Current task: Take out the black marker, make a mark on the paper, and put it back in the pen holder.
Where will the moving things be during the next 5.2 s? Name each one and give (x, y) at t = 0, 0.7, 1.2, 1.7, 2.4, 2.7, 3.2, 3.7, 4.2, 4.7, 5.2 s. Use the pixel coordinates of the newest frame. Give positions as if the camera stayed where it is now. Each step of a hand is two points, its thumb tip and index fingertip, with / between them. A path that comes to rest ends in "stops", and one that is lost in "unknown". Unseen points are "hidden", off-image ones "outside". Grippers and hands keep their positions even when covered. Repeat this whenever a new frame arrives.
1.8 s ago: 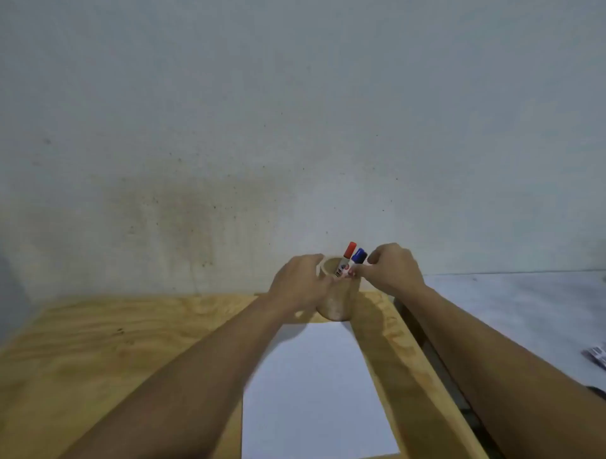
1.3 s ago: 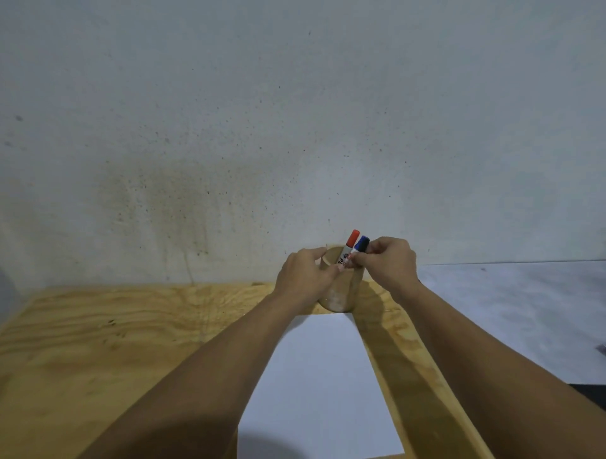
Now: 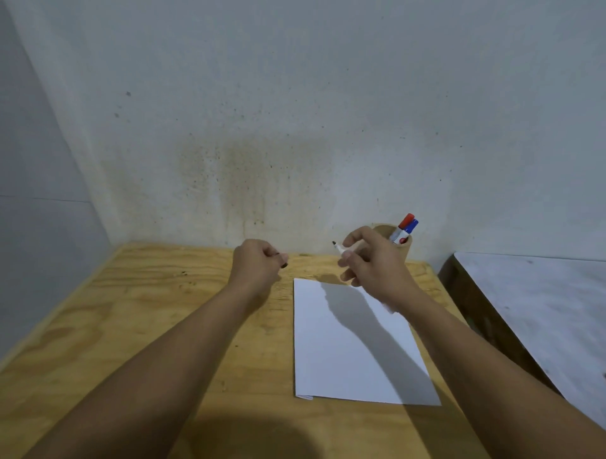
black marker: (354, 253) (372, 259) (336, 261) (334, 266) (333, 267) (344, 263) (343, 251) (362, 249) (405, 232) stops
black marker cap: (284, 265) (264, 277) (264, 277) (264, 277) (264, 277) (273, 271) (286, 261) (315, 259) (362, 242) hidden hidden
left hand: (284, 254)/(282, 264) (304, 301)/(295, 293) (311, 314)/(301, 291) (311, 315)/(298, 292) (311, 315)/(298, 292) (291, 290)/(279, 274) (284, 266)/(285, 258) (311, 264)/(315, 259) (362, 246)/(357, 240) (369, 260)/(375, 246) (365, 267)/(377, 235)
right hand: (347, 253)/(345, 252) (342, 262)/(335, 251) (310, 276)/(313, 278) (308, 276)/(312, 278) (309, 281)/(313, 282) (315, 272)/(320, 276) (322, 254)/(324, 252) (338, 250)/(339, 252) (382, 232)/(377, 245) (411, 216)/(420, 211) (404, 222)/(416, 231)

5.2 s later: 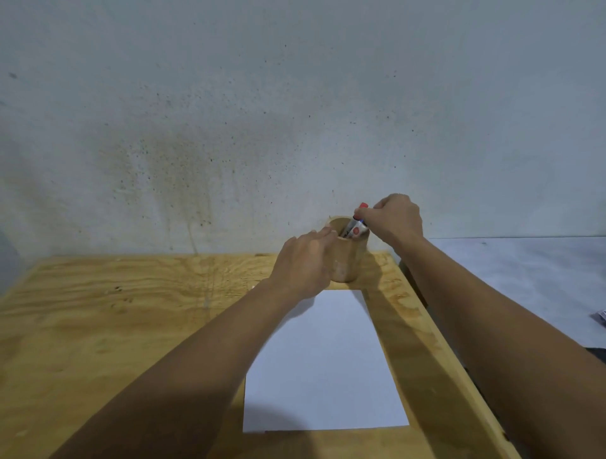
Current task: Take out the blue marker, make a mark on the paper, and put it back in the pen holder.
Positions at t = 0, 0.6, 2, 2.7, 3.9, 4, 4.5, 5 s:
blue marker: (358, 229) (386, 191) (315, 255) (289, 269) (306, 235) (288, 236) (345, 220) (360, 228)
blue marker cap: hidden (363, 141) (220, 286) (220, 286) (223, 283) (230, 269) (283, 257) (311, 252)
left hand: (321, 265)/(333, 230) (329, 239)/(326, 209) (229, 285)/(213, 264) (261, 316)/(252, 303) (227, 281)/(228, 274) (230, 266)/(228, 260) (280, 258)/(280, 253) (306, 253)/(309, 250)
right hand: (360, 214)/(373, 223) (370, 148)/(362, 142) (283, 260)/(274, 254) (264, 283)/(267, 282) (288, 250)/(289, 248) (296, 258)/(301, 270) (317, 233)/(320, 230) (323, 240)/(327, 240)

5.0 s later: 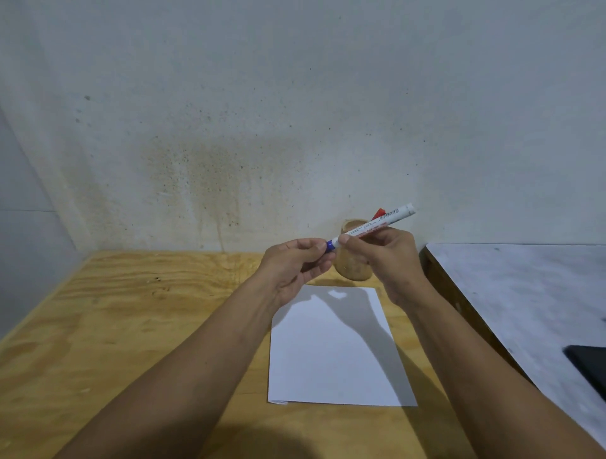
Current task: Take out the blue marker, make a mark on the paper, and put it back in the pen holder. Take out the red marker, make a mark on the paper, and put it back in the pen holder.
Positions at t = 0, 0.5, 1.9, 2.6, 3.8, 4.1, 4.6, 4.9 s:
blue marker: (373, 224) (400, 184) (363, 229) stops
blue marker cap: (329, 246) hidden (371, 216) stops
red marker: (368, 228) (368, 228) (391, 177) (377, 208) (324, 260) (314, 264) (312, 269) (311, 270)
red marker cap: (380, 213) (380, 213) hidden (329, 225) (261, 270) (247, 279) stops
left hand: (324, 249)/(327, 246) (351, 237)/(347, 226) (336, 260)/(357, 227) (333, 233)/(330, 225) (277, 294)/(274, 288) (283, 313)/(274, 301) (282, 308)/(275, 294) (281, 307)/(275, 293)
right hand: (340, 237)/(343, 238) (401, 204)/(401, 203) (407, 165)/(412, 170) (338, 224)/(342, 223) (296, 273)/(303, 270) (289, 277)/(294, 276) (285, 280)/(289, 280) (285, 280)/(289, 280)

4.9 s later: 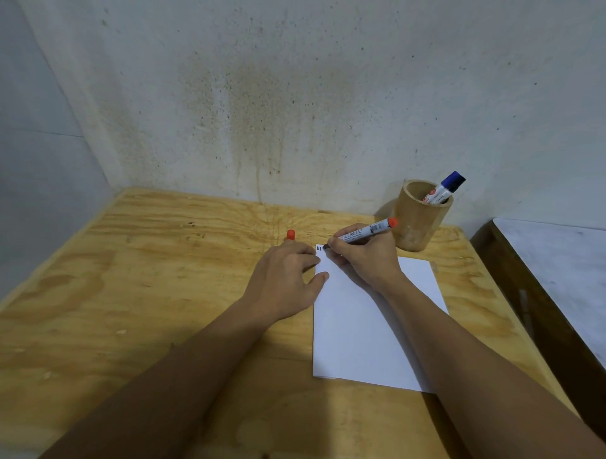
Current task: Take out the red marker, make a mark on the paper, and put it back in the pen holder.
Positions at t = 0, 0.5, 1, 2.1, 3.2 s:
red marker: (363, 233) (363, 234) (392, 218) (448, 185) (438, 180)
red marker cap: (291, 235) (291, 235) (291, 235) (381, 198) (465, 153)
left hand: (326, 270)/(319, 254) (327, 272)/(319, 255) (304, 240)/(296, 214) (373, 196)/(375, 198) (393, 221)/(416, 200)
right hand: (331, 241)/(335, 242) (332, 244)/(336, 245) (357, 217)/(368, 215) (410, 186)/(412, 191) (443, 165)/(457, 141)

